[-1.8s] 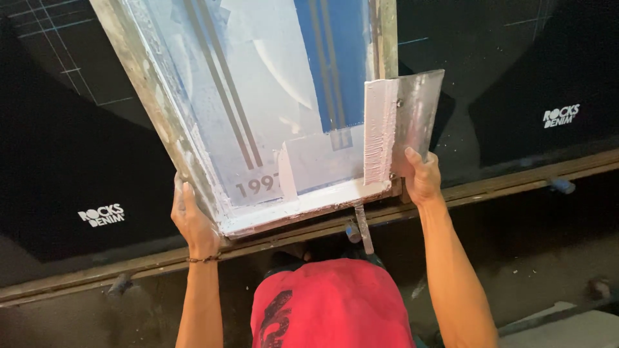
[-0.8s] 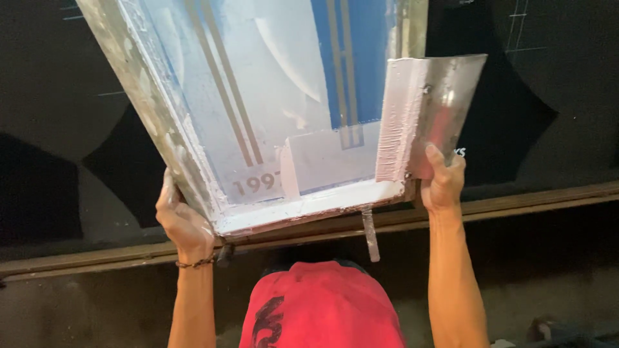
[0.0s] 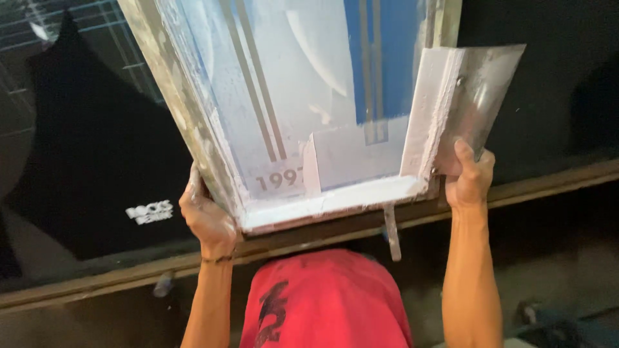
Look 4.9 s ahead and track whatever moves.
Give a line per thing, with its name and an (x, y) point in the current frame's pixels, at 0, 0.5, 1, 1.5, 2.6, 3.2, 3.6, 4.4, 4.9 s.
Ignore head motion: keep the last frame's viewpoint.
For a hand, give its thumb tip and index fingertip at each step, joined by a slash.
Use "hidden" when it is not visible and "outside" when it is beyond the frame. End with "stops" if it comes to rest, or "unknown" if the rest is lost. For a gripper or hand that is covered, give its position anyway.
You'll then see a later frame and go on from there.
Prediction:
wooden screen printing frame: (295, 95) (312, 86) (312, 84) (320, 85) (321, 91) stops
metal-handled squeegee: (457, 111) (473, 109) (470, 109) (468, 109) (393, 162) (379, 177) (381, 177) (375, 156) (378, 196)
left hand: (194, 175)/(202, 149) (213, 178)/(218, 147) (208, 179)/(213, 149) (216, 171)/(219, 145) (356, 176)/(338, 138) (344, 186)/(340, 175) (346, 187)/(341, 176) (342, 171)/(340, 163) (338, 215)/(341, 206)
right hand: (457, 135)/(458, 155) (472, 134)/(466, 142) (470, 133)/(470, 157) (469, 132)/(472, 158) (422, 173)/(431, 168) (402, 180)/(421, 168) (407, 184)/(426, 170) (402, 155)/(414, 145) (420, 205)/(407, 187)

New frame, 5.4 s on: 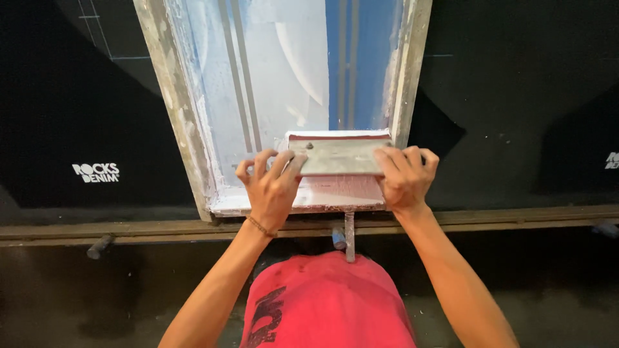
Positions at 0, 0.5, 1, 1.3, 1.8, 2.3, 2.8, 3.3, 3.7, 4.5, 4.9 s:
metal-handled squeegee: (339, 155) (337, 192) (337, 208) (336, 214) (344, 192) (406, 149) (422, 149) (421, 143) (411, 137) (417, 131) (421, 131)
left hand: (299, 163)/(301, 158) (293, 201)/(300, 198) (296, 216)/(302, 211) (295, 222)/(301, 218) (280, 202)/(263, 181) (197, 174)/(183, 161) (191, 172)/(184, 160) (182, 157)/(183, 140) (187, 163)/(190, 144) (173, 173)/(184, 150) (167, 167)/(179, 149)
right hand: (372, 153)/(376, 154) (375, 196)/(366, 191) (380, 208)/(365, 204) (374, 214)/(364, 214) (368, 196)/(376, 201) (402, 172)/(410, 167) (418, 164)/(417, 172) (421, 158)/(420, 173) (413, 154)/(417, 167) (420, 151)/(427, 175) (423, 149)/(423, 174)

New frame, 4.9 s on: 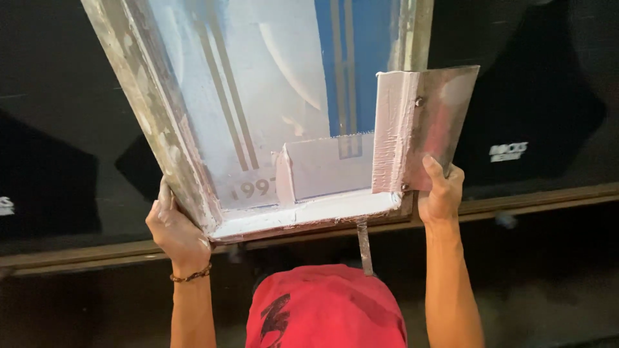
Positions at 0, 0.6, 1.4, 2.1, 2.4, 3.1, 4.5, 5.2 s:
wooden screen printing frame: (273, 102) (264, 102) (271, 108) (275, 113) (277, 113) (283, 115) (275, 119) (275, 119)
metal-handled squeegee: (421, 130) (421, 124) (422, 128) (422, 134) (422, 135) (414, 139) (336, 202) (338, 184)
left hand: (156, 192)/(167, 170) (154, 206)/(167, 175) (159, 203)/(168, 174) (163, 199)/(173, 169) (162, 195)/(171, 170) (170, 187)/(173, 168) (301, 211)/(296, 199) (301, 189)/(293, 187)
right hand: (424, 150)/(426, 175) (431, 156)/(423, 150) (429, 149)/(423, 167) (426, 157)/(423, 180) (427, 159)/(423, 179) (418, 157)/(427, 186) (359, 204)/(378, 193) (356, 188)/(379, 172)

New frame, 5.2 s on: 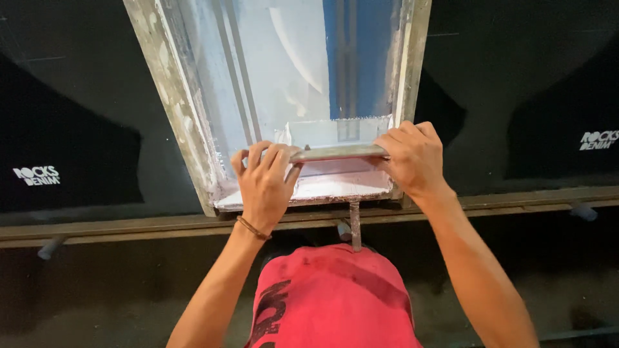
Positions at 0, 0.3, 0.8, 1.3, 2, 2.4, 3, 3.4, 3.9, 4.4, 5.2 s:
wooden screen printing frame: (288, 85) (288, 85) (288, 85) (288, 85) (288, 85) (288, 85) (285, 79) (286, 76) (281, 74) (282, 82) (279, 117)
metal-handled squeegee: (340, 157) (338, 167) (338, 192) (338, 181) (337, 203) (336, 212) (409, 133) (425, 133) (420, 129) (413, 128) (428, 113)
left hand: (304, 158)/(297, 156) (300, 185)/(299, 176) (295, 209)/(299, 197) (292, 194)/(299, 190) (291, 218)/(304, 210) (294, 230)/(301, 212) (205, 169)/(178, 157) (197, 165)/(184, 153) (188, 163)/(182, 152) (174, 161)/(176, 148) (181, 173)/(188, 140)
right hand: (358, 162)/(382, 148) (377, 171)/(371, 164) (376, 186)/(370, 186) (376, 198)/(368, 173) (369, 210)/(365, 200) (369, 213)/(372, 203) (412, 158)/(419, 149) (422, 151)/(421, 150) (421, 149)/(417, 159) (420, 155)/(412, 157) (432, 150)/(430, 143)

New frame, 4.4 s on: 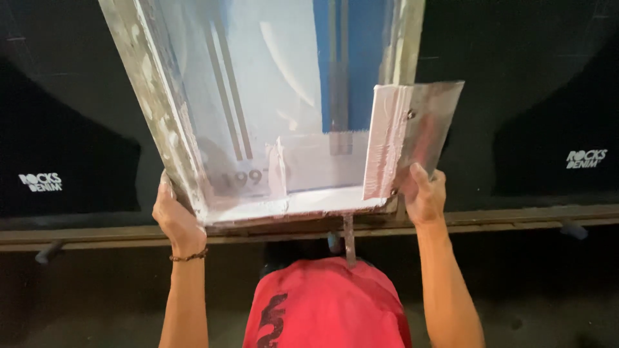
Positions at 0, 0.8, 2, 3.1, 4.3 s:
wooden screen printing frame: (276, 95) (277, 125) (275, 102) (277, 105) (282, 107)
metal-handled squeegee: (409, 141) (424, 126) (420, 124) (418, 135) (403, 142)
left hand: (164, 175)/(167, 160) (171, 186)/(179, 151) (160, 178)/(169, 150) (177, 189)/(185, 161) (191, 187)/(172, 173)
right hand: (417, 168)/(409, 170) (428, 163)/(426, 156) (419, 146)/(411, 156) (417, 157)/(413, 170) (406, 161)/(418, 191)

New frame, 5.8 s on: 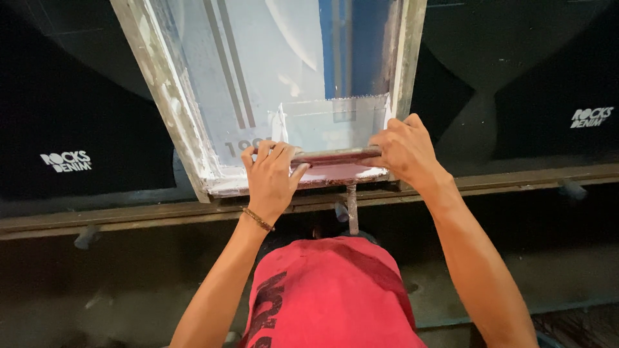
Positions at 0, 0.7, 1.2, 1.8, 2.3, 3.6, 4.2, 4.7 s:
wooden screen printing frame: (280, 73) (280, 73) (280, 73) (280, 73) (280, 73) (280, 73) (280, 73) (286, 57)
metal-handled squeegee: (336, 159) (336, 152) (338, 142) (335, 182) (336, 149) (334, 197) (383, 125) (427, 118)
left hand: (307, 163)/(299, 153) (308, 154)/(297, 141) (308, 155)/(301, 151) (300, 194)/(298, 186) (300, 163)/(298, 158) (299, 207)/(298, 201) (220, 161)/(196, 143) (194, 152)/(176, 139)
right hand: (362, 163)/(381, 152) (356, 153)/(384, 147) (365, 144)/(378, 138) (376, 176)/(368, 177) (365, 155)/(372, 145) (371, 194)/(365, 190) (402, 143)/(409, 150) (420, 140)/(424, 152)

